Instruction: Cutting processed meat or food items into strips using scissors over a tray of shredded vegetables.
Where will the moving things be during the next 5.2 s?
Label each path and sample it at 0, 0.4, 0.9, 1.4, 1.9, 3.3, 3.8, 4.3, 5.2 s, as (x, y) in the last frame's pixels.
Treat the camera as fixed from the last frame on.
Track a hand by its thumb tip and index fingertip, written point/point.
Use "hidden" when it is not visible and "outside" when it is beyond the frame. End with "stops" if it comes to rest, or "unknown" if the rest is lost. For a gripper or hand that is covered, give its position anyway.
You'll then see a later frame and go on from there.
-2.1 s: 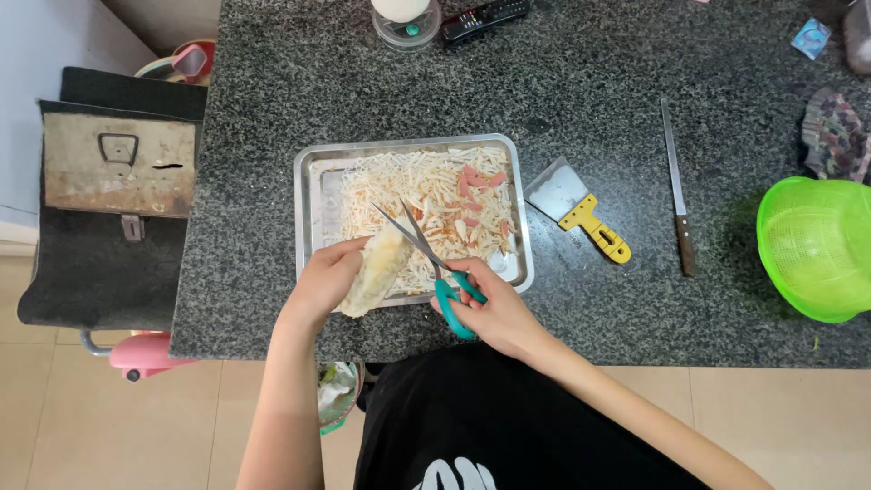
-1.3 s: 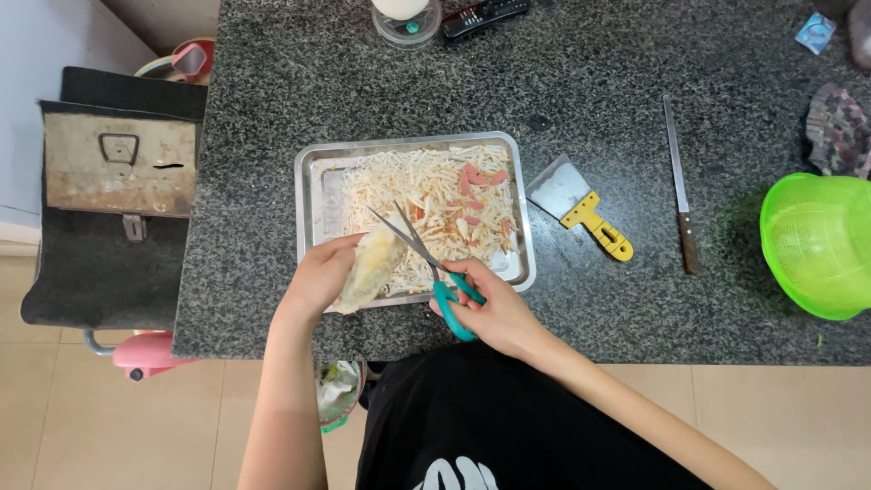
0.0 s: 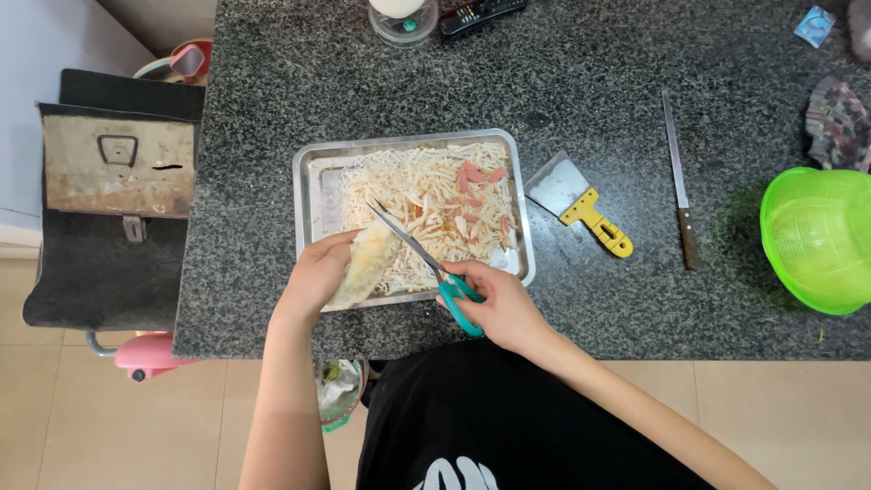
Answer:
teal-handled scissors: (437, 268) (437, 263) (443, 244) (444, 252) (438, 250) (439, 258) (436, 258) (443, 257) (444, 257)
pale yellowish slab of food: (365, 264) (361, 248) (385, 248) (380, 248) (377, 249) (360, 247) (368, 245) stops
left hand: (346, 252)/(368, 232) (338, 244)/(354, 225) (364, 247)/(378, 220) (355, 247)/(374, 217) (353, 246)/(373, 219) (334, 246)/(355, 221) (344, 242)/(364, 218) (343, 241)/(361, 221) (349, 243)/(360, 219)
right hand: (445, 305)/(439, 266) (435, 303)/(443, 264) (454, 292)/(454, 242) (467, 291)/(454, 250) (458, 297)/(450, 249) (443, 308)/(448, 261) (449, 298)/(441, 257) (441, 295)/(448, 256) (440, 292)/(447, 256)

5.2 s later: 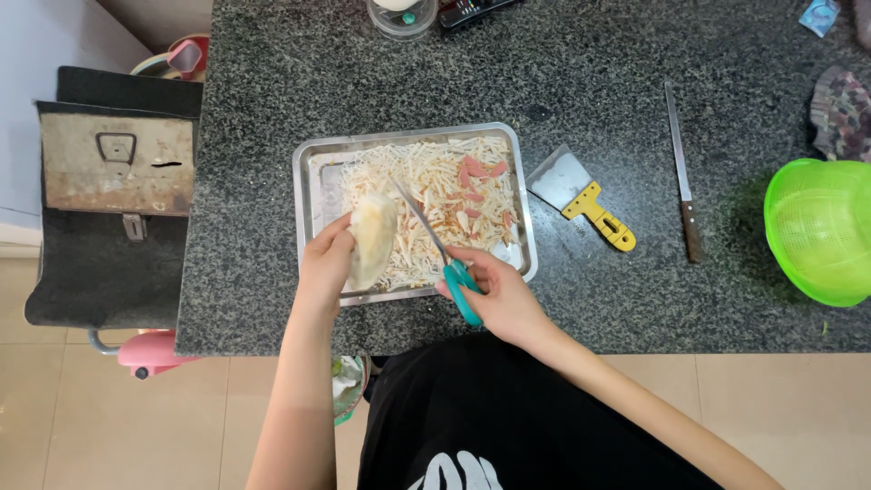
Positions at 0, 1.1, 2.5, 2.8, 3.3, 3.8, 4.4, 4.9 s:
pale yellowish slab of food: (370, 241) (358, 220) (364, 217) (363, 219) (364, 218) (363, 219) (358, 217) (358, 212)
left hand: (347, 240)/(358, 216) (376, 239)/(360, 223) (381, 240)/(366, 217) (382, 241)/(367, 216) (381, 241)/(369, 220) (383, 241)/(368, 217) (381, 238)/(366, 216) (379, 233)/(366, 210)
right hand: (439, 288)/(446, 251) (437, 294)/(442, 263) (438, 297)/(445, 263) (426, 304)/(438, 263) (438, 302)/(445, 268) (439, 305)/(443, 269) (427, 306)/(436, 264) (428, 307)/(440, 265)

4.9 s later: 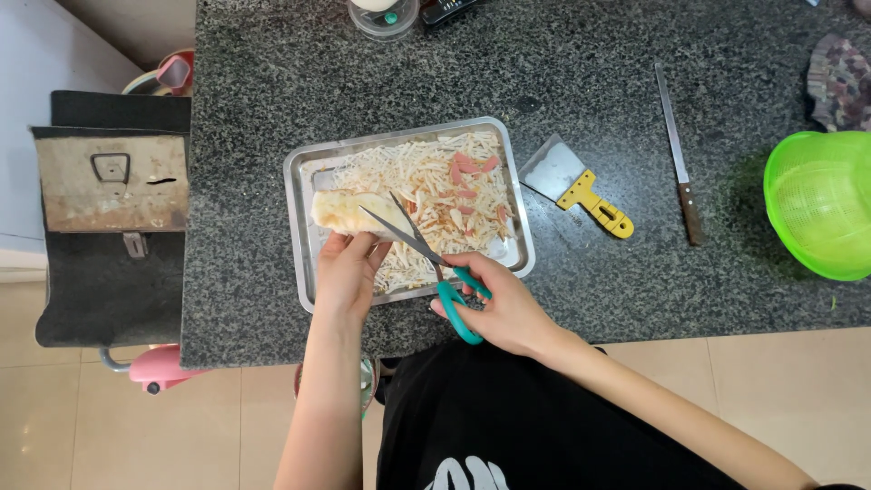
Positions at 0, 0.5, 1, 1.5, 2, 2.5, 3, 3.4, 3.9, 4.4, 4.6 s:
pale yellowish slab of food: (355, 214) (353, 217) (367, 227) (344, 217) (358, 215) (353, 218) (360, 220) (356, 224) (365, 228) (378, 239) (377, 235)
left hand: (378, 234)/(364, 211) (376, 237)/(359, 216) (387, 245)/(374, 224) (365, 240)/(353, 218) (382, 234)/(368, 212) (375, 235)/(359, 216) (386, 236)/(370, 213) (381, 240)/(364, 217) (386, 245)/(373, 224) (395, 257)/(386, 234) (393, 259)/(388, 235)
right hand: (430, 306)/(441, 263) (441, 300)/(443, 261) (445, 300)/(444, 258) (427, 317)/(433, 264) (428, 308)/(437, 260) (430, 303)/(441, 259) (441, 307)/(443, 260) (438, 308)/(441, 262) (446, 305)/(444, 263) stops

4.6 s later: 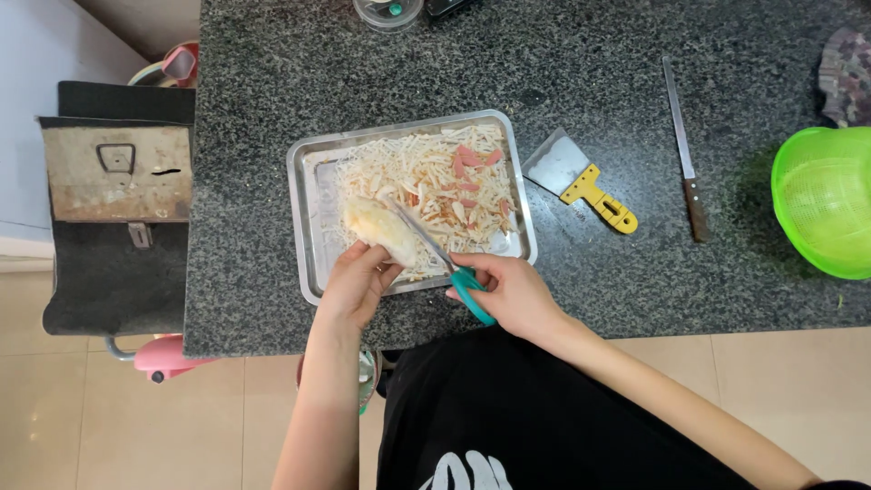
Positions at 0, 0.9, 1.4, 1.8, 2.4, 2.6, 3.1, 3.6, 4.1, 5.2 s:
teal-handled scissors: (448, 261) (433, 254) (434, 254) (434, 255) (435, 255) (438, 245) (435, 249) stops
pale yellowish slab of food: (380, 230) (363, 209) (369, 215) (366, 217) (369, 215) (382, 217) (377, 216) stops
left hand: (395, 255)/(391, 231) (387, 229)/(367, 202) (393, 233)/(371, 203) (390, 239)/(368, 206) (393, 236)/(370, 201) (408, 237)/(388, 206) (402, 239)/(381, 204) stops
right hand: (453, 300)/(452, 261) (429, 307)/(442, 253) (431, 303)/(442, 254) (441, 304)/(444, 259) (431, 302)/(442, 256) (434, 296)/(447, 243) (435, 300)/(447, 248) (446, 298)/(446, 255) (435, 301)/(446, 247) (435, 302)/(446, 254)

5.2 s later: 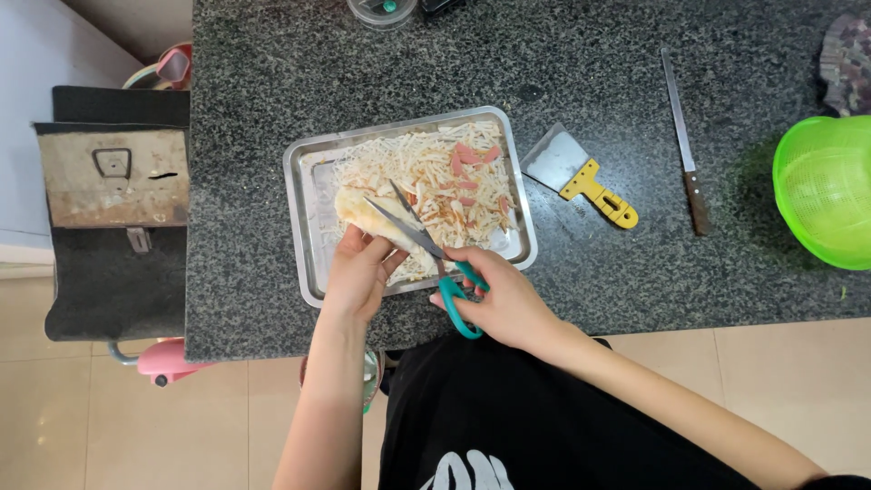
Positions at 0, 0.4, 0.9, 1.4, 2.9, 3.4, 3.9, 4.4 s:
pale yellowish slab of food: (374, 218) (371, 229) (389, 239) (380, 235) (364, 218) (382, 227) (390, 236) (380, 225)
left hand: (399, 238)/(382, 207) (392, 247)/(377, 219) (406, 255)/(398, 226) (393, 263)/(372, 209) (390, 239)/(357, 199) (406, 245)/(377, 203) (405, 251)/(383, 210) (395, 250)/(375, 210)

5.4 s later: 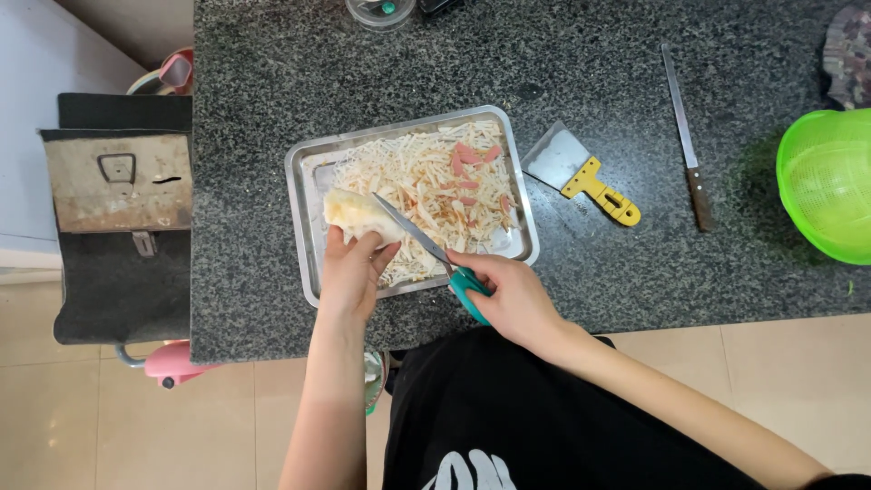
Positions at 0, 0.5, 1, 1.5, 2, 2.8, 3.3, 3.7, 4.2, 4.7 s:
pale yellowish slab of food: (361, 216) (369, 218) (375, 226) (366, 219) (368, 219) (373, 215) (374, 218) (374, 219) (377, 211) (379, 222)
left hand: (381, 239)/(345, 213) (388, 238)/(357, 214) (392, 243)/(354, 224) (387, 236)/(346, 216) (388, 237)/(348, 220) (392, 239)/(358, 213) (397, 236)/(350, 218) (394, 240)/(356, 215) (404, 238)/(380, 204) (403, 245)/(379, 218)
right hand: (469, 295)/(448, 254) (469, 294)/(449, 255) (473, 297)/(455, 258) (453, 307)/(443, 254) (453, 299)/(449, 251) (444, 305)/(450, 253) (460, 298)/(457, 262) (444, 301)/(457, 264) (443, 298)/(453, 260) (446, 307)/(455, 274)

